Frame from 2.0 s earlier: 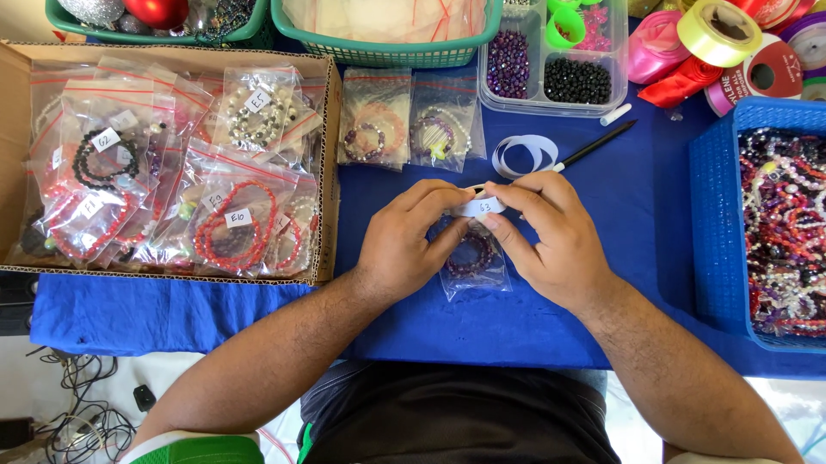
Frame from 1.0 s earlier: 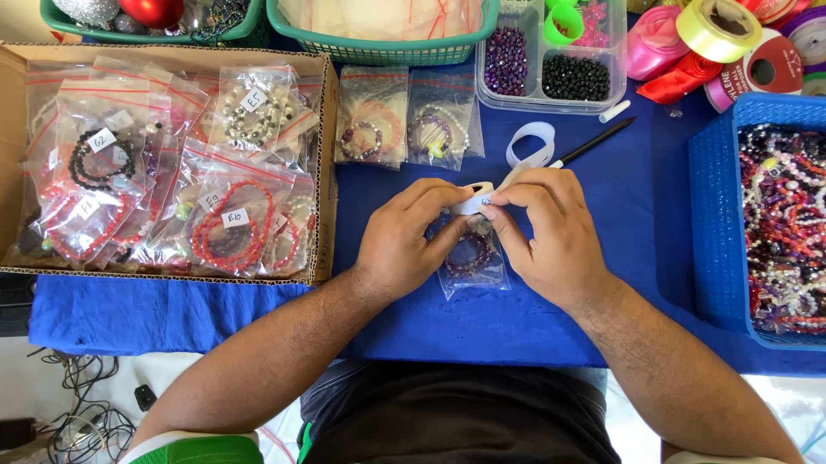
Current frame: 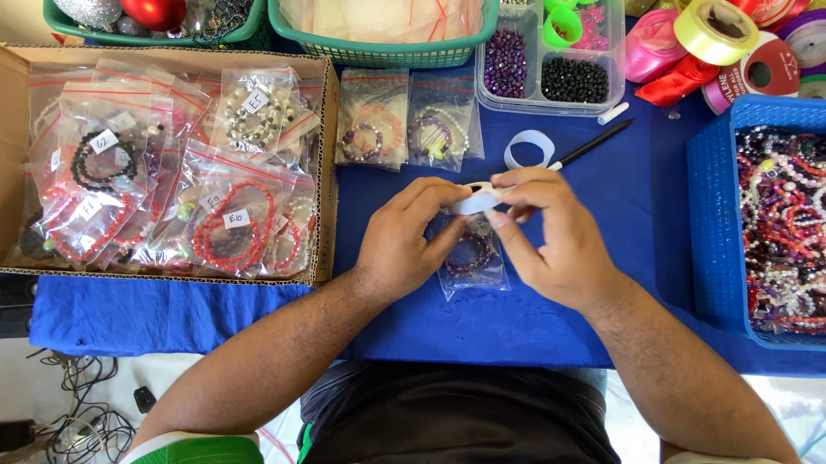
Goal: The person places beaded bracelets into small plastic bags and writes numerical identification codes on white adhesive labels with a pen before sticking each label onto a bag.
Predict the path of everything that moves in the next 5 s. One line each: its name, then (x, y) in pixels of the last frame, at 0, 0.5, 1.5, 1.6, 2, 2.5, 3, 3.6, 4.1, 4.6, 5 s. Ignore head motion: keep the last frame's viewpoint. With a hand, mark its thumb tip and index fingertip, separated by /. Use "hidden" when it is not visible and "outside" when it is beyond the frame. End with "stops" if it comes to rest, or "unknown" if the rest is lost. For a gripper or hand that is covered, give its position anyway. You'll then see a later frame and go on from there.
white label roll: (478, 198) (481, 192) (514, 165) stops
bag with dark purple bracelet: (470, 253) (470, 253) (473, 248) (477, 241) (469, 228) (472, 229) (469, 219) (469, 222) (344, 194) (70, 180) (70, 191)
white label marked G3: (499, 195) (497, 189) (503, 192) (497, 206) (483, 237) (467, 224) (475, 218) (475, 223) (349, 191) (71, 168) (67, 174)
left hand: (465, 223)/(462, 194) (471, 229)/(442, 173) (457, 211)/(445, 199) (458, 208)/(444, 198) (445, 196)/(430, 170) (457, 214)/(435, 164) (473, 229)/(437, 163) (471, 232)/(436, 165) (338, 197)/(265, 128) (80, 182)/outside (274, 185)/(212, 132)
right hand: (496, 219)/(513, 194) (495, 217)/(514, 180) (532, 225)/(524, 191) (529, 232)/(517, 205) (494, 253)/(493, 236) (482, 237)/(491, 222) (493, 216)/(502, 208) (489, 220)/(504, 210) (503, 222)/(517, 204) (494, 228)/(505, 211) (569, 155)/(589, 144)

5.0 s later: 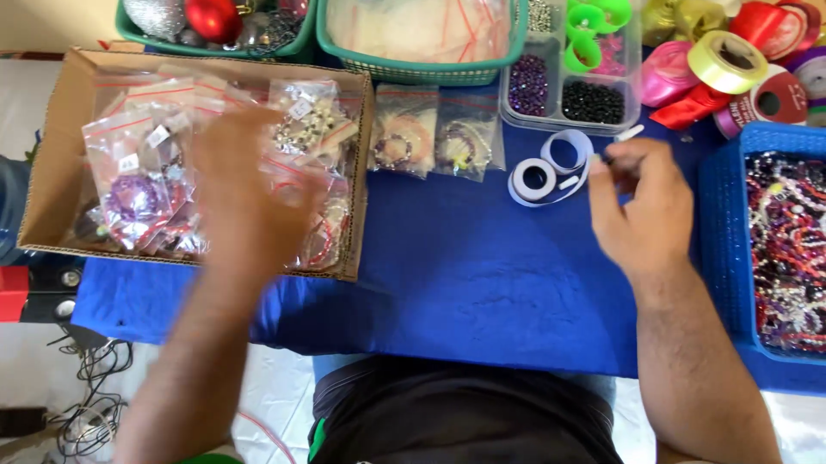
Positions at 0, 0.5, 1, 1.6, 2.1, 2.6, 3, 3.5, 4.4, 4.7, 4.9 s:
white label roll: (533, 179) (542, 172) (525, 210) (526, 221) (530, 217) (523, 207) stops
black pen with white end: (574, 178) (621, 158) (678, 176) (590, 233) (592, 235) (620, 264) (613, 261) stops
left hand: (319, 176)/(273, 123) (516, 203)/(538, 178) (520, 233)/(519, 211) (526, 252)/(524, 217) (517, 236)/(533, 203) (512, 224)/(524, 194) stops
right hand: (593, 167)/(612, 159) (628, 182)/(626, 151) (647, 149)/(666, 144) (542, 237)/(552, 207) (543, 233)/(561, 207) (560, 244)/(554, 222) (557, 238)/(564, 221) stops

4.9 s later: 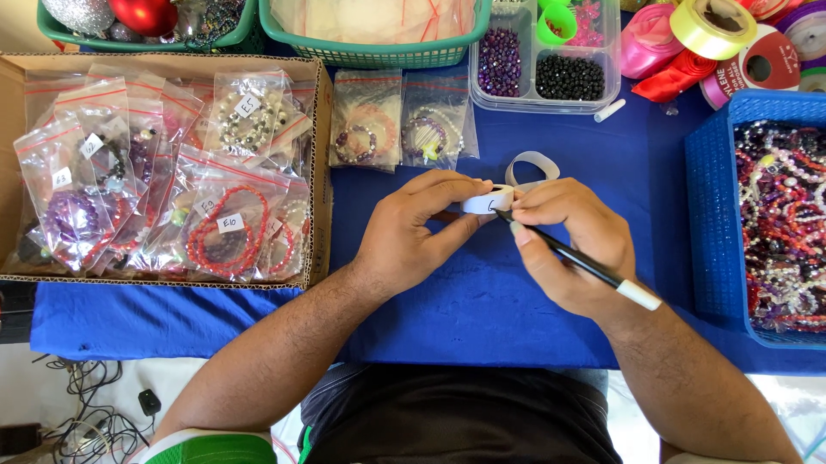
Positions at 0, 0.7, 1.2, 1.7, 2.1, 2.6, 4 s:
black pen with white end: (577, 259) (587, 255) (587, 256) (588, 256) (617, 187) (593, 171) (593, 171)
right hand: (520, 229)/(526, 217) (531, 227)/(530, 214) (530, 226)/(533, 217) (532, 227)/(537, 220) (604, 147)/(626, 123) (606, 175)/(611, 124) (498, 212)/(510, 185)

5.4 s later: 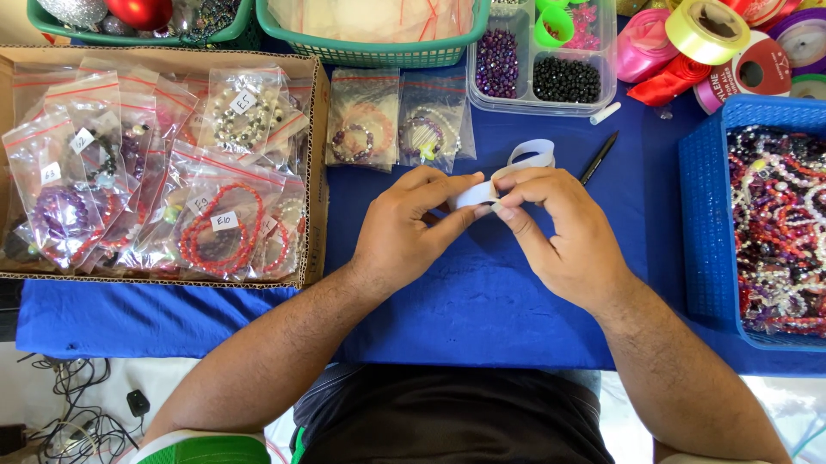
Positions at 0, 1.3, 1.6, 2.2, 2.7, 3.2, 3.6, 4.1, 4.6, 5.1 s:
white label roll: (475, 195) (519, 161) stops
bag with purple bracelet and yellow charm: (431, 125) (437, 133) (449, 150) (470, 216) (471, 216) (475, 221) (480, 223) (343, 180) (50, 150) (58, 172)
white label marked G4: (496, 198) (518, 161) (533, 170) (486, 213) (483, 213) (486, 217) (495, 219) (358, 180) (52, 148) (58, 165)
left hand: (476, 214)/(480, 175) (447, 189)/(443, 163) (452, 182)/(455, 179) (464, 198)/(467, 182) (469, 203)/(473, 185) (479, 222)/(479, 191) (482, 220)/(481, 201) (346, 190)/(322, 144) (24, 162)/outside (118, 168)/(28, 141)
right hand: (499, 211)/(511, 202) (508, 189)/(526, 162) (523, 184)/(548, 167) (495, 220)/(504, 211) (488, 220)/(504, 201) (498, 211)/(512, 189) (509, 200)/(521, 184) (532, 189)/(545, 181) (521, 195)/(533, 185) (547, 174)/(562, 171)

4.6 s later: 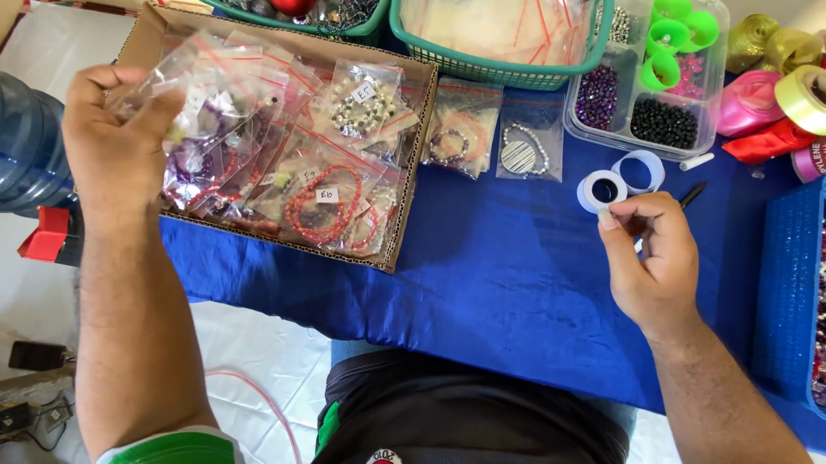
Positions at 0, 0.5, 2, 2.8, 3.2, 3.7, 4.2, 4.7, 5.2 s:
white label roll: (603, 191) (603, 191) (550, 254) (557, 234) (555, 237) (552, 233) (560, 236) stops
black pen with white end: (685, 201) (685, 201) (608, 237) (685, 210) (697, 275) (658, 282) (661, 294) stops
bag with purple bracelet and yellow charm: (194, 101) (208, 120) stops
left hand: (170, 107)/(145, 87) (248, 126)/(192, 88) (543, 274)/(546, 250) (543, 254)/(564, 220) (544, 258)/(565, 223) (550, 257)/(550, 224) (550, 258)/(560, 227) stops
right hand: (603, 220)/(618, 213) (633, 204)/(651, 204) (573, 281)/(571, 241) (626, 257)/(635, 201) (662, 272)/(635, 239) (600, 259)/(592, 238) (595, 267)/(601, 249) (591, 262)/(601, 256) (591, 264)/(601, 259)

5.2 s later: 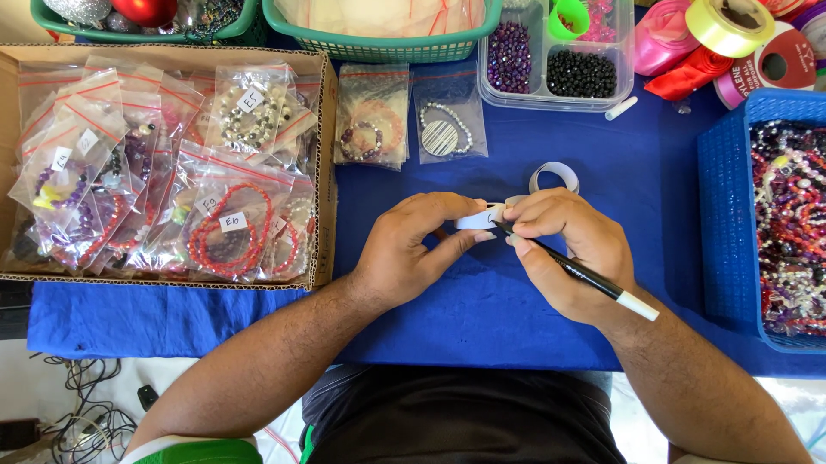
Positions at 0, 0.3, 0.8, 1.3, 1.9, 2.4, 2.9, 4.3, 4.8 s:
black pen with white end: (577, 271) (586, 264) (583, 262) (583, 265) (580, 265) (582, 263) (620, 211) (607, 161) (607, 161)
right hand: (517, 240)/(524, 234) (529, 239)/(530, 231) (530, 238)/(530, 227) (524, 240)/(530, 231) (522, 241)/(525, 232) (526, 235)/(529, 226) (586, 169)/(595, 158) (496, 226)/(505, 191) (495, 224)/(495, 192)

